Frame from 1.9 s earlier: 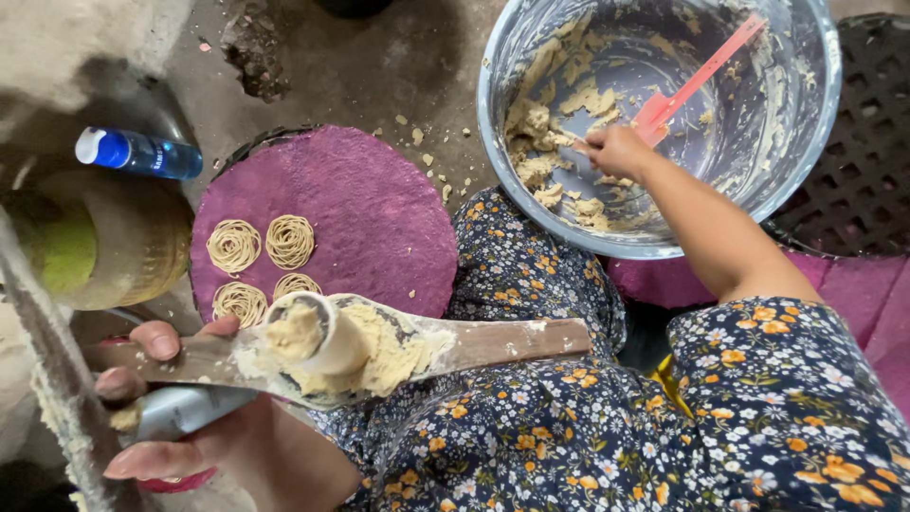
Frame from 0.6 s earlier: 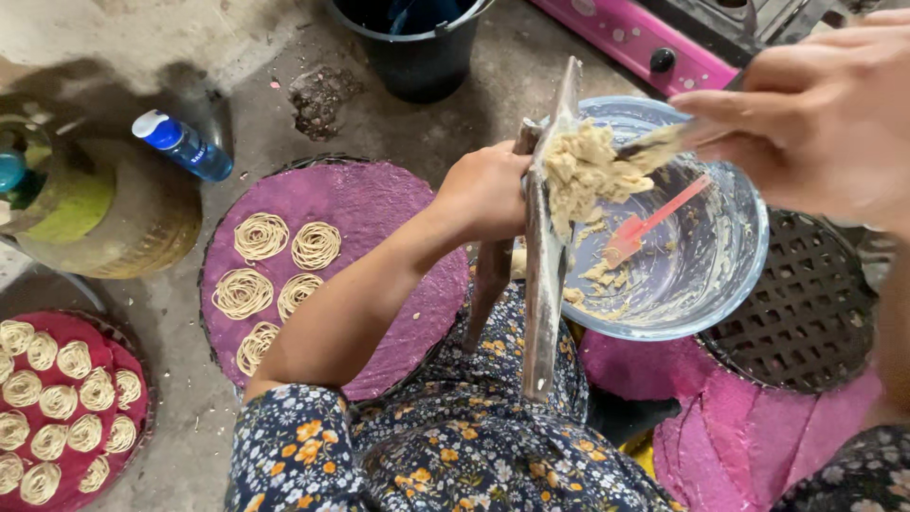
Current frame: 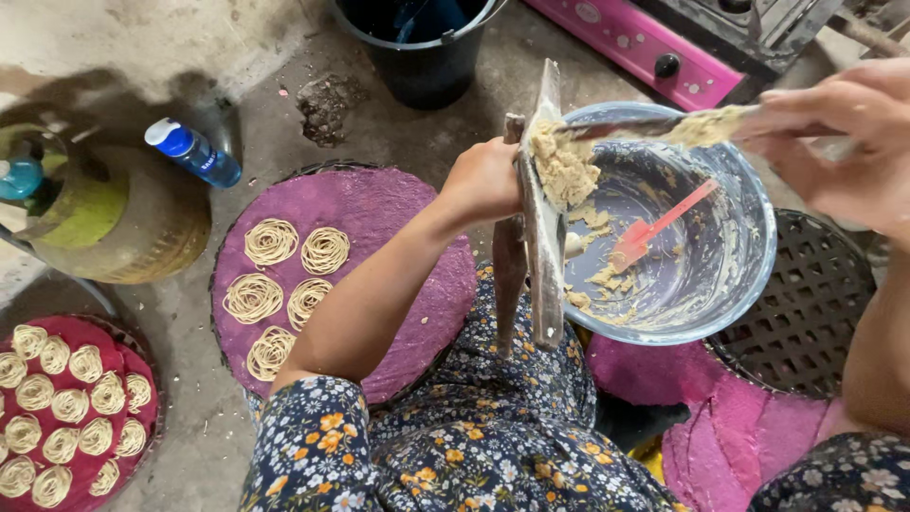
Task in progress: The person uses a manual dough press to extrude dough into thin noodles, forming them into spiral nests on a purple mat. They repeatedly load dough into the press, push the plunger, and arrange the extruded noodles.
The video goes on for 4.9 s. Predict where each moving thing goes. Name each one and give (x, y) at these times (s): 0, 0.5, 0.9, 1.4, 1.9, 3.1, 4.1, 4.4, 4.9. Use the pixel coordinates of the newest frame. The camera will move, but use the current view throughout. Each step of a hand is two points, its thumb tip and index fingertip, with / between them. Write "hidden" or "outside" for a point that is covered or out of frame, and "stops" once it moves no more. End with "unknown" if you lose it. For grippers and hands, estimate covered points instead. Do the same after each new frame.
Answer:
wooden press half with metal barrel: (542, 178) (540, 169) (530, 162) (523, 168) (495, 155) (490, 158) (462, 118) (476, 116) (490, 115)
wooden press half with white plunger: (509, 245) (504, 241) (504, 237) (497, 239) (523, 233) (522, 232) (509, 176) (526, 165) (527, 182)
dough knife with wooden handle: (704, 128) (636, 124) (688, 112) (644, 129) (673, 132) (612, 68) (560, 82) (540, 98) (555, 100)
left hand: (537, 182)/(526, 168) (535, 173)/(521, 160) (527, 171)/(513, 154) (521, 185)/(506, 158) (499, 160)/(491, 146) (492, 164)/(483, 149) (463, 116)/(446, 101) (472, 108)/(460, 103) (486, 132)/(478, 110)
right hand: (769, 133)/(769, 116) (666, 123)/(658, 116) (732, 105)/(727, 92) (679, 132)/(675, 114) (702, 132)/(708, 113) (646, 52)/(644, 36) (585, 88)/(588, 72) (561, 107)/(572, 98) (578, 112)/(591, 104)

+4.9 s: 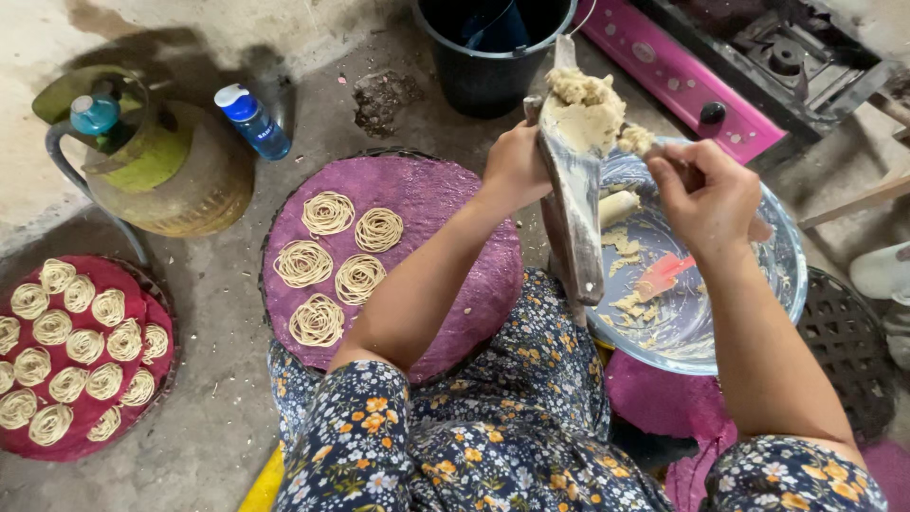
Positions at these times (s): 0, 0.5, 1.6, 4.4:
wooden press half with metal barrel: (572, 145) (545, 155) (291, 249) (398, 287)
wooden press half with white plunger: (594, 213) (559, 245) (423, 206) (456, 271)
dough knife with wooden handle: (640, 144) (641, 153) hidden (561, 334)
left hand: (565, 160)/(561, 139) (542, 174)/(535, 153) (333, 267)/(303, 169) (256, 220)/(293, 224)
right hand: (660, 158)/(673, 153) (658, 167)/(668, 165) (447, 201)/(400, 211) (583, 343)/(558, 305)

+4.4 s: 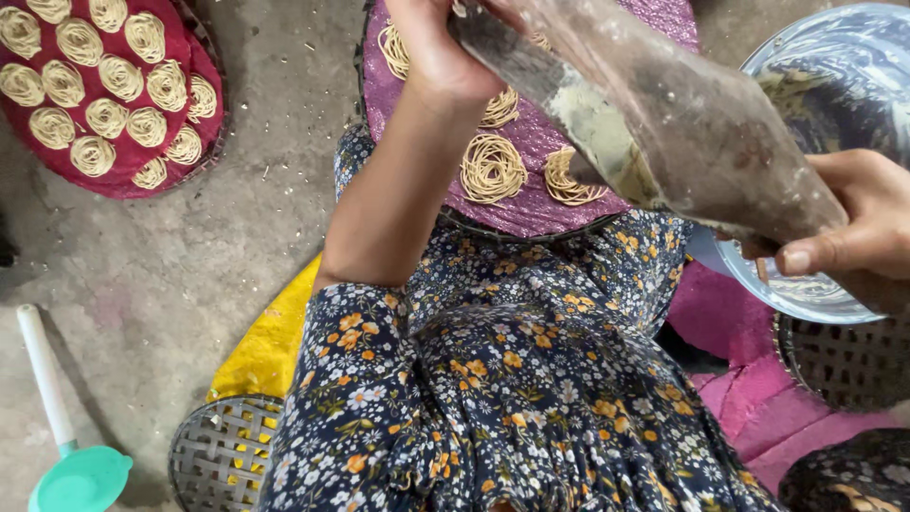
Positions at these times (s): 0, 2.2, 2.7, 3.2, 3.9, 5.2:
wooden press half with metal barrel: (586, 125) (577, 74) (572, 82) (543, 93) (577, 84) (635, 80)
wooden press half with white plunger: (682, 128) (650, 56) (653, 77) (622, 82) (654, 81) (721, 68)
right hand: (796, 263)/(755, 208) (721, 136)/(699, 145) (744, 187)/(735, 119) (702, 201)/(707, 125) (726, 190)/(730, 115) (806, 159)/(783, 157)

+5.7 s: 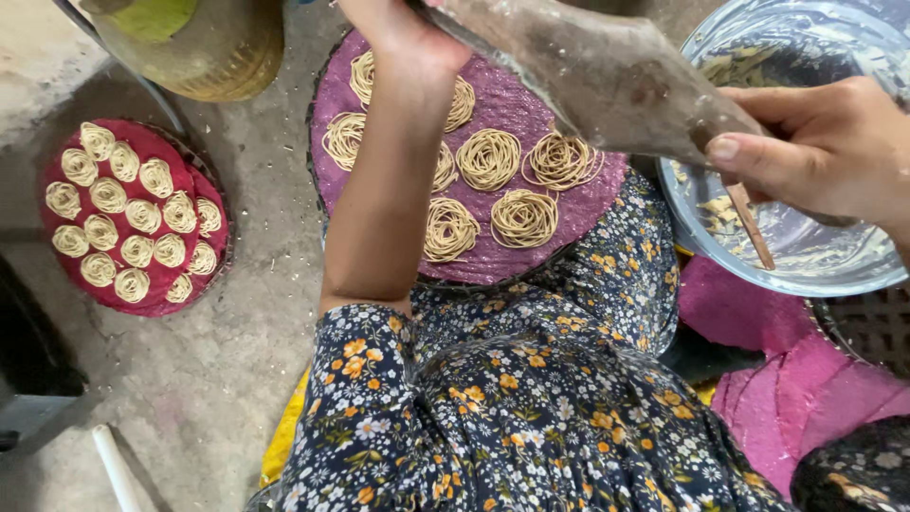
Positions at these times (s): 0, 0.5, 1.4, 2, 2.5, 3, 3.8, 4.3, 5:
wooden press half with metal barrel: (555, 107) (580, 139) (642, 101) (320, 262) (158, 331) (314, 285) (472, 153) (394, 123) (287, 75)
wooden press half with white plunger: (626, 85) (651, 131) (714, 77) (253, 245) (110, 350) (258, 262) (607, 158) (649, 56) (489, 99)
dough knife with wooden handle: (745, 216) (745, 216) (745, 216) (745, 216) (745, 216) (745, 216) (745, 216) (731, 219) (717, 222)
round tray with purple mat: (469, 145) (469, 145) (469, 145) (469, 145) (502, 126) (464, 99) stops
right hand: (724, 146)/(717, 102) (749, 198)/(727, 164) (775, 145)/(752, 136) (580, 36)/outside (651, 105)/(650, 114) (562, 277)/(545, 269) (565, 100)/outside unknown

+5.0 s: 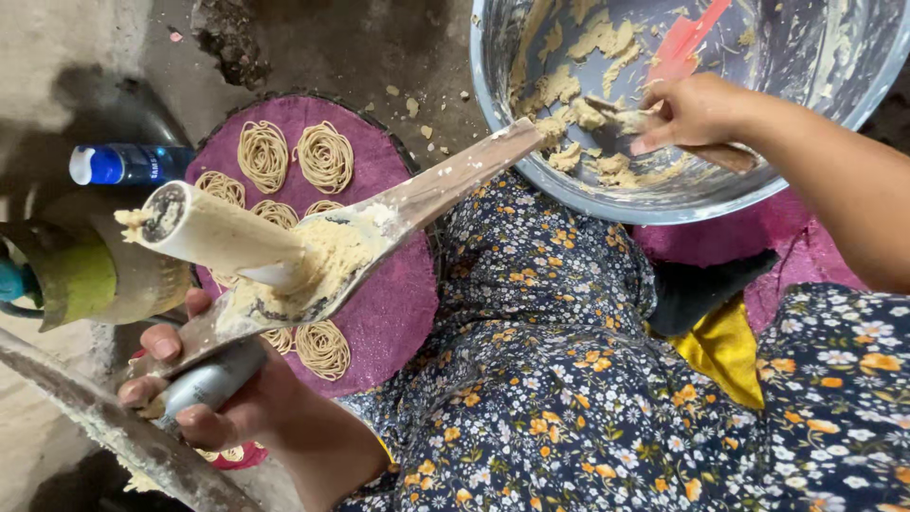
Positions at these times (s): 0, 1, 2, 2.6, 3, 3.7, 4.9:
wooden press half with metal barrel: (128, 427) (149, 409) (414, 201) (397, 149) (387, 183) (351, 178) (390, 120)
wooden press half with white plunger: (313, 267) (358, 277) (453, 261) (473, 173) (458, 254) (470, 211) (483, 151)
dough knife with wooden handle: (661, 131) (613, 143) (426, 104) (424, 54) (408, 128) (427, 92) (453, 116)
left hand: (189, 418)/(140, 385) (194, 422)/(171, 356) (435, 219)/(390, 163) (394, 173)/(375, 156) (406, 207)/(373, 176) (395, 191)/(355, 147) (390, 138)/(386, 134)
right hand: (648, 139)/(648, 108) (614, 148)/(622, 152) (444, 165)/(434, 125) (472, 84)/(455, 24) (406, 190)/(439, 141) (457, 149)/(443, 134) (448, 154)/(458, 142)

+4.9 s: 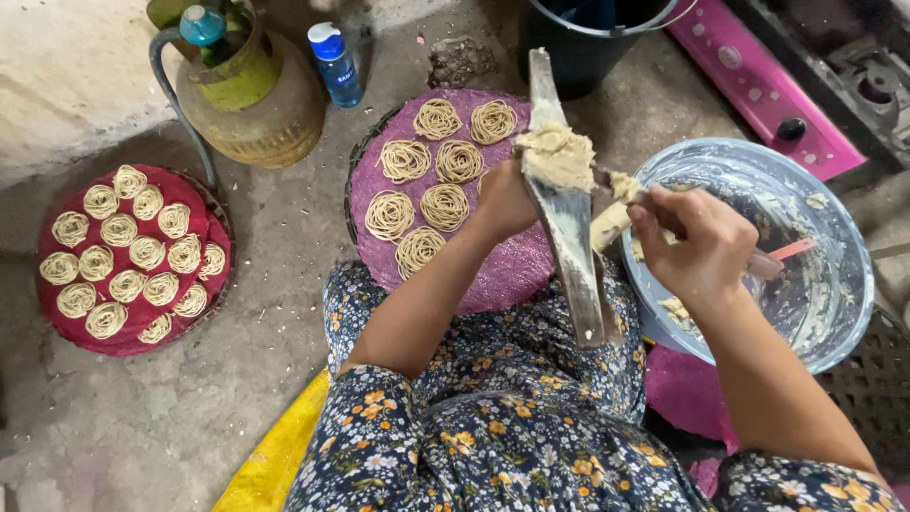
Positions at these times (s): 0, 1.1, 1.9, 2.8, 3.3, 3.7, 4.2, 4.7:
wooden press half with metal barrel: (557, 178) (358, 236) (398, 219) (490, 232) (468, 233) (495, 235) (483, 252) (511, 243)
wooden press half with white plunger: (597, 239) (520, 195) (427, 184) (541, 208) (540, 223) (577, 231) (566, 256) (576, 240)
left hand: (550, 186)/(542, 184) (396, 210)/(383, 139) (446, 232)/(427, 201) (379, 129)/(403, 147) (339, 137)/(369, 144) unknown
right hand: (642, 200)/(657, 197) (565, 228)/(491, 240) (470, 276)/(451, 184) (615, 259)/(580, 260) (648, 309)/(626, 289) (663, 316)/(636, 270) (662, 352)/(624, 291) (646, 330)/(624, 279)

